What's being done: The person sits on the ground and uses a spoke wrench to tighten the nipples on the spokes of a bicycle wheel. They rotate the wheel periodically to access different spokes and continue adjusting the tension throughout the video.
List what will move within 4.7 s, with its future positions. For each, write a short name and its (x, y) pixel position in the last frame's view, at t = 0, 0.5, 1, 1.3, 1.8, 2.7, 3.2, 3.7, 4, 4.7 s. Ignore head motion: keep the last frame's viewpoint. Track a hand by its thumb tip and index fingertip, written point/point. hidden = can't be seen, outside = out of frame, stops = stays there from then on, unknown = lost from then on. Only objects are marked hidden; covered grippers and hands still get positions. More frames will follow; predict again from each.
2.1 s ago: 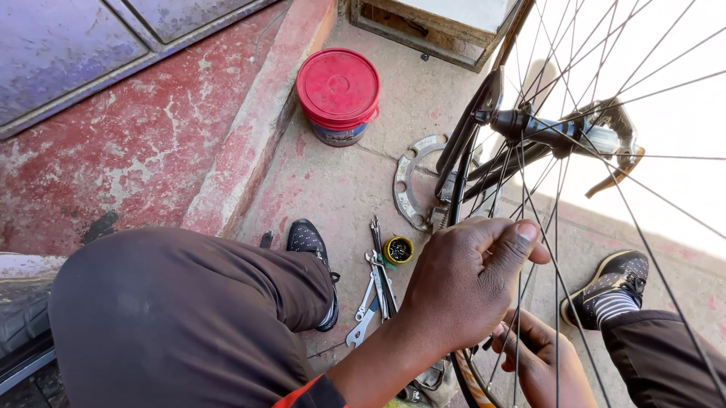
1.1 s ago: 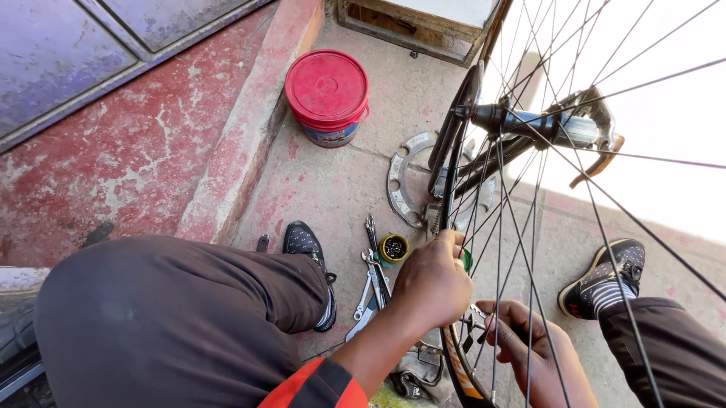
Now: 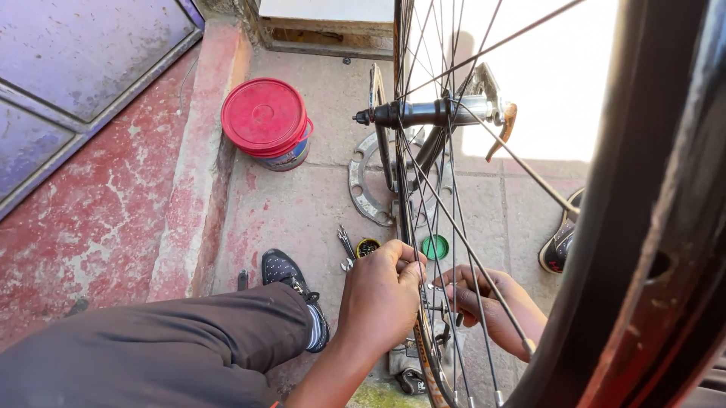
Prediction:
small metal spoke wrench with black handle: (440, 290) (436, 317) (435, 323) (436, 323) (436, 320) (440, 323) (438, 326) (441, 326) (448, 324) (474, 307)
left hand: (412, 269)/(421, 271) (413, 270)/(423, 273) (415, 270)/(423, 271) (416, 270)/(424, 271) (415, 267)/(424, 272) (412, 264)/(420, 267) (412, 265)/(420, 268) (414, 265)/(420, 267) (417, 262)/(419, 266) (409, 238)/(416, 247)
right hand: (452, 291)/(440, 296) (440, 319)/(432, 327) (431, 323)/(426, 332) (440, 328)/(429, 332) (441, 327)/(434, 333) (449, 337)/(441, 314) (451, 340)/(443, 328) (446, 336)/(446, 322) (447, 326)/(436, 329) (462, 296)/(452, 282)

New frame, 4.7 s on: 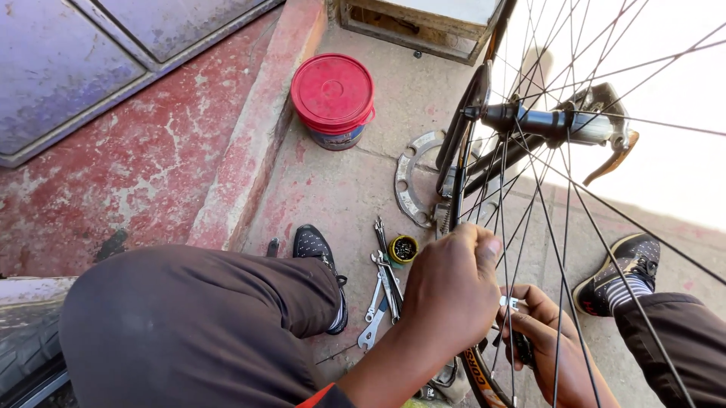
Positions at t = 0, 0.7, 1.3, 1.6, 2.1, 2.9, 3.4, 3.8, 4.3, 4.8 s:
small metal spoke wrench with black handle: (516, 323) (527, 335) (522, 329) (520, 330) (513, 346) (518, 353) (526, 347) (526, 335) (527, 330) (520, 322)
left hand: (489, 239)/(487, 250) (515, 258)/(481, 238) (514, 259)/(481, 237) (512, 258)/(480, 239) (512, 259)/(481, 237) (511, 264)/(478, 239) (515, 279)/(494, 297) (493, 269)/(483, 283) (476, 249)/(469, 241) (509, 226)/(494, 218)
right hand: (507, 309)/(496, 294) (518, 329)/(511, 304) (503, 340)/(501, 316) (501, 340)/(495, 318) (508, 349)/(498, 356) (487, 363)/(479, 358) (507, 362)/(493, 340) (516, 347)/(514, 336) (515, 343)/(512, 327) (517, 333)/(508, 321)

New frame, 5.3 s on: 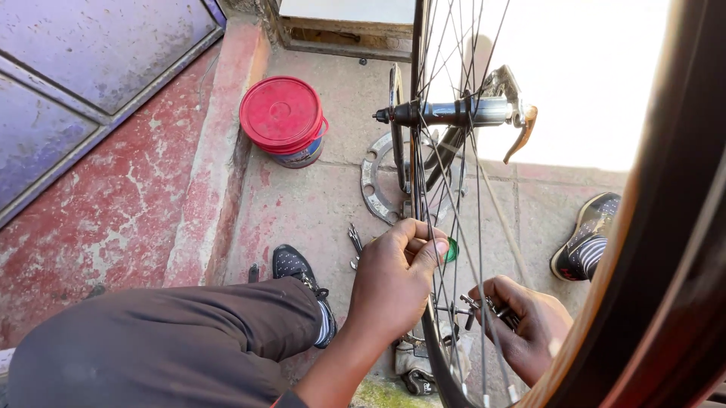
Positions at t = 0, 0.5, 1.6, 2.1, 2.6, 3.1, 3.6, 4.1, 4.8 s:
small metal spoke wrench with black handle: (485, 308) (487, 305) (496, 317) (485, 319) (485, 321) (499, 356) (474, 357) (485, 359) (486, 360)
left hand: (438, 248)/(442, 250) (410, 214)/(417, 215) (441, 243)/(447, 251) (432, 235)/(423, 235) (431, 258)/(427, 252) (429, 266)/(435, 268) (431, 274)/(420, 253) (431, 346)/(425, 291) (431, 365)/(427, 295)
right hand: (475, 316)/(476, 310) (480, 317)/(475, 301) (482, 317)/(487, 301) (476, 333)/(474, 321) (477, 339)/(470, 317) (493, 358)/(484, 350) (477, 367)/(478, 363) (480, 378)/(469, 364) (485, 378)/(473, 373)

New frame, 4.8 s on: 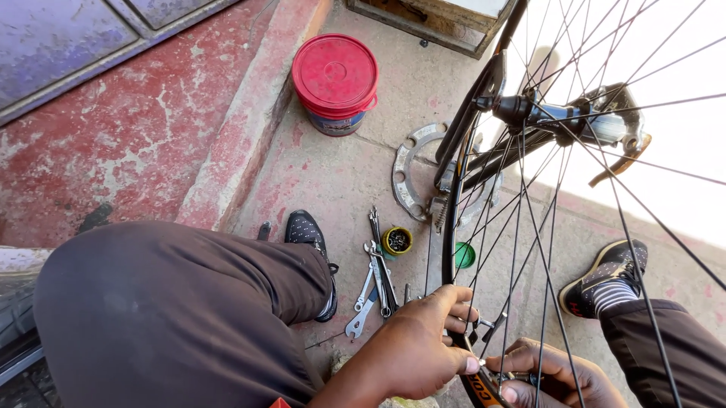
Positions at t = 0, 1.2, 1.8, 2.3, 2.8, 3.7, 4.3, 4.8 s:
small metal spoke wrench with black handle: (510, 375) (506, 375) (519, 342) (504, 344) (508, 358) (502, 356) (499, 352) (488, 337)
left hand: (465, 369)/(465, 296) (487, 385)/(479, 318) (483, 304)/(472, 276) (499, 315)/(481, 288) (479, 319)/(488, 307) (463, 332)/(483, 333) (466, 327)/(479, 334) (476, 321)/(474, 324)
right hand: (507, 392)/(493, 384) (511, 376)/(507, 372) (534, 358)/(530, 351) (488, 355)/(488, 350) (500, 362)/(491, 359) (502, 362)/(490, 360) (493, 354)/(494, 353) (483, 338)/(473, 334)

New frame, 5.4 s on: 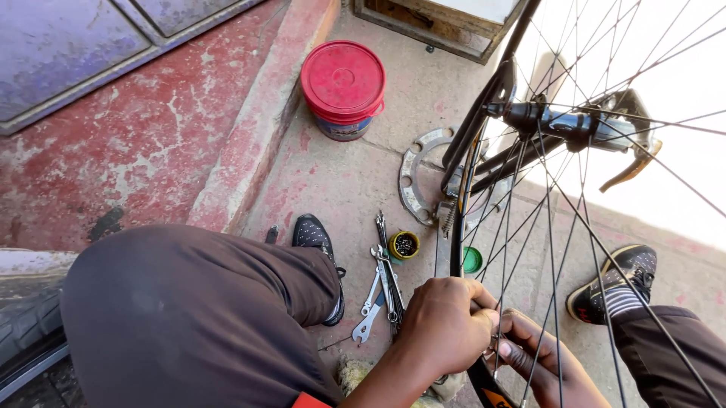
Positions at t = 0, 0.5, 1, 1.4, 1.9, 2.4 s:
small metal spoke wrench with black handle: (496, 346) (501, 334) (506, 332) (511, 338) (507, 343) (503, 346)
left hand: (487, 319)/(489, 316) (476, 278)/(482, 273) (497, 288)/(489, 271) (508, 289)/(491, 298) (481, 299)/(486, 310) (456, 329)/(482, 334)
right hand: (499, 343)/(490, 347) (507, 333)/(493, 326) (510, 333)/(496, 325) (495, 342)/(488, 343) (493, 345)/(484, 347) (493, 349)/(487, 349)

